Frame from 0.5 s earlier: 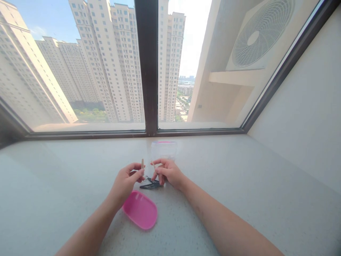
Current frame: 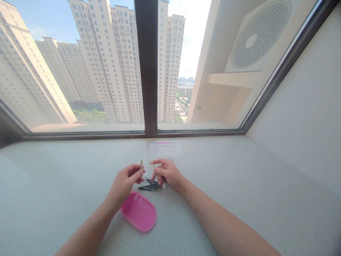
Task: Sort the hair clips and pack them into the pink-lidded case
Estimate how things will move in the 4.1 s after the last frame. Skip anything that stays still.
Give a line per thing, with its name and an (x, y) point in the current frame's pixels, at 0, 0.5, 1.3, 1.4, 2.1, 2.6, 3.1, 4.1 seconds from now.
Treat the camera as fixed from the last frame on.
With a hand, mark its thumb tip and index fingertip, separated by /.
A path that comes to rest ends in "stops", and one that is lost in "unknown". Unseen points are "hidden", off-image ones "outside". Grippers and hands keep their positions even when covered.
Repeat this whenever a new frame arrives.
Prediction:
left hand: (145, 170)/(146, 170) (145, 170)/(147, 171) (144, 168)/(142, 162) (144, 168)/(141, 161) (143, 170)/(142, 164) (144, 170)/(144, 169) (143, 168)/(144, 167) (149, 174)/(150, 169)

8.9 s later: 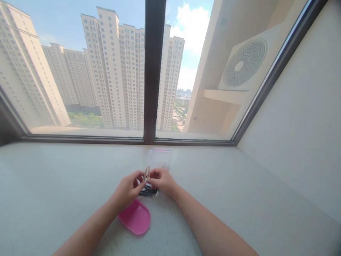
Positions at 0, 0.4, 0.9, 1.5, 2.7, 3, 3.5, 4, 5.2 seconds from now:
left hand: (146, 182)/(148, 180) (143, 181)/(146, 170) (142, 179)/(144, 169) (143, 180)/(145, 167) (142, 178)/(143, 165) (143, 179)/(143, 168) stops
right hand: (145, 181)/(146, 179) (146, 181)/(147, 179) (146, 182)/(147, 179) (146, 182)/(145, 176) (146, 184)/(145, 175) (147, 183)/(145, 171) (148, 183)/(147, 166) (148, 184)/(146, 169) (148, 184)/(146, 169)

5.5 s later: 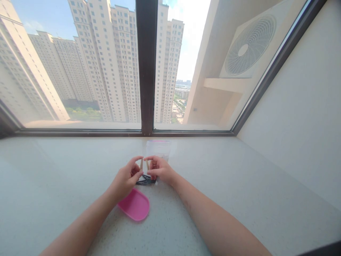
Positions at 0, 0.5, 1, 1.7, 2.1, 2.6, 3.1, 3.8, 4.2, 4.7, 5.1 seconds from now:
left hand: (143, 171)/(144, 159) (143, 172)/(144, 161) (143, 172)/(144, 162) (141, 168)/(142, 163) (140, 166)/(142, 161) (140, 165)/(141, 158) (143, 170)/(142, 160) (145, 171)/(142, 162) (145, 171)/(142, 164) (144, 170)/(142, 164) (144, 171)/(145, 167)
right hand: (147, 174)/(144, 161) (147, 172)/(145, 161) (147, 169)/(146, 161) (150, 162)/(148, 161) (150, 160)/(148, 161) (149, 164)/(148, 159) (146, 172)/(145, 161) (145, 178)/(144, 166) (147, 176)/(145, 166) stops

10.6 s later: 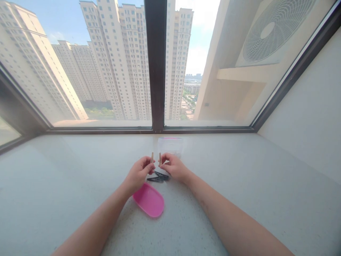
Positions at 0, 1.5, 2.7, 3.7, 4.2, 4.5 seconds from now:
left hand: (156, 164)/(156, 164) (155, 165)/(158, 163) (155, 166)/(158, 168) (156, 166)/(158, 166) (151, 161)/(151, 158) (154, 164)/(154, 163)

